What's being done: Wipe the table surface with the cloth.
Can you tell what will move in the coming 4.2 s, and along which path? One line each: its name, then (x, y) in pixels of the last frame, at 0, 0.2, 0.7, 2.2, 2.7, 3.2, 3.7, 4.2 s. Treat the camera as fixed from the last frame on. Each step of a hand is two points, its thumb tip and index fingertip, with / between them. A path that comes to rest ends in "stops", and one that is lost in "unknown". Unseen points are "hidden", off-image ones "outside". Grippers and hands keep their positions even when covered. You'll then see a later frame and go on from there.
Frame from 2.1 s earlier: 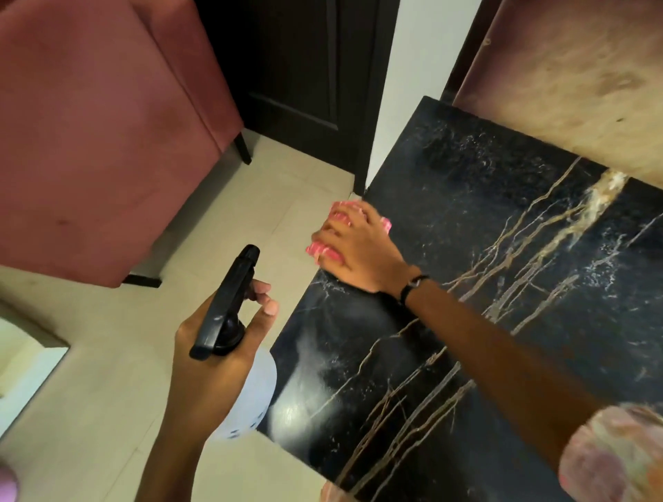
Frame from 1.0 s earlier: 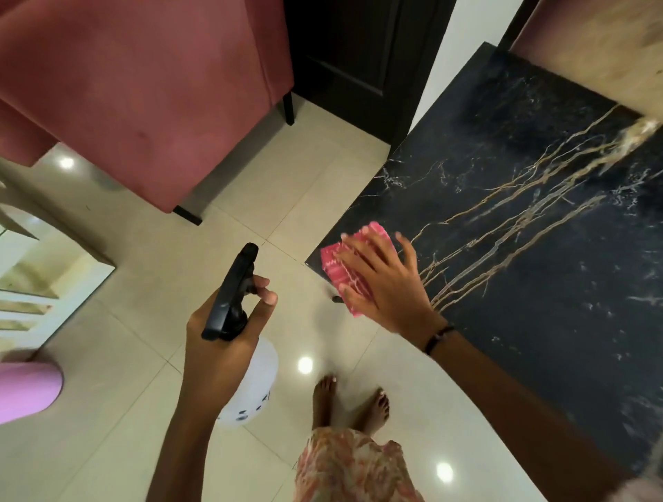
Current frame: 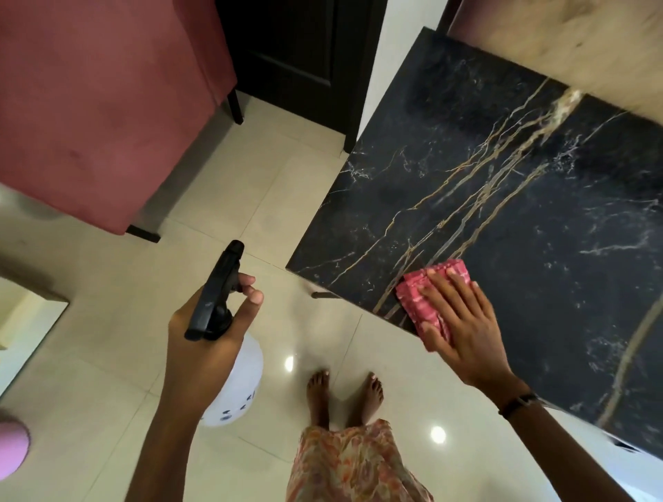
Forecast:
pink checked cloth: (430, 294) (409, 244) (410, 307) (607, 415) outside outside outside outside
white spray bottle with black trigger: (230, 358) (257, 351) (308, 342) (601, 488) outside outside outside outside
left hand: (258, 296)/(255, 275) (289, 286)/(288, 275) (352, 278)/(353, 265) (660, 423)/(638, 399) outside outside outside outside
right hand: (421, 320)/(422, 282) (384, 256)/(400, 224) (410, 346)/(404, 310) (643, 471)/(630, 447) outside outside outside outside

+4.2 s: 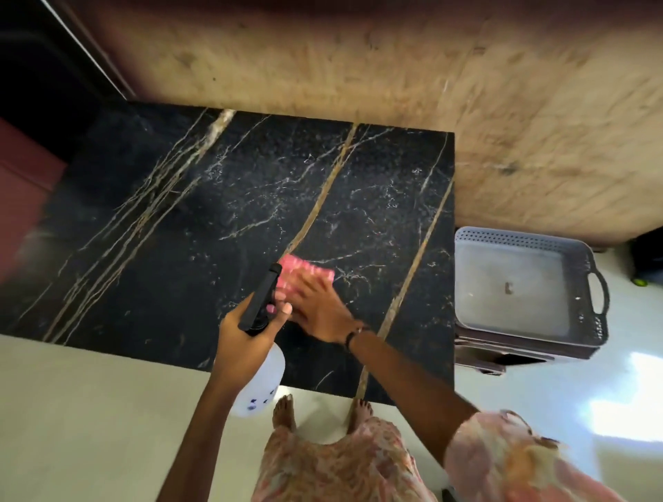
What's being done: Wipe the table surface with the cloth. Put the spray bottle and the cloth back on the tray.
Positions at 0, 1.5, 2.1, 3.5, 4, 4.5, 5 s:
pink checked cloth: (301, 279) (179, 296) (155, 296) (143, 294) stops
white spray bottle with black trigger: (259, 359) (16, 288) (53, 289) (212, 286) (450, 300) (536, 281) (499, 275)
left hand: (288, 308)/(286, 304) (18, 250)/(2, 241) (48, 284)/(38, 261) (170, 294)/(205, 289) (430, 308)/(426, 307) (509, 293)/(499, 286) (494, 287)/(483, 279)
right hand: (288, 313)/(278, 288) (104, 304)/(137, 277) (63, 298)/(82, 265) (159, 292)/(184, 252) (447, 293)/(476, 269) (536, 284)/(548, 272) (499, 280)/(506, 272)

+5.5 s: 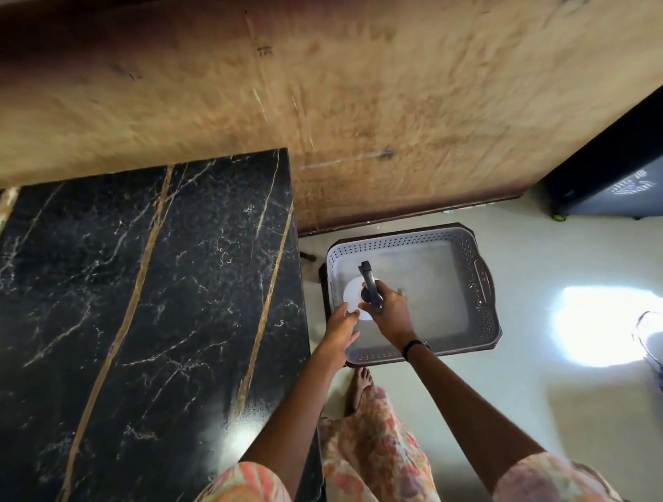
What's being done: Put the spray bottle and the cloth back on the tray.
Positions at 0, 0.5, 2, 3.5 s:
pink checked cloth: outside outside outside (427, 291)
left hand: (357, 312)/(348, 302) (303, 318)/(315, 313) outside (418, 302)/(409, 298)
right hand: (362, 307)/(367, 291) (370, 306)/(360, 290) outside (448, 299)/(455, 285)

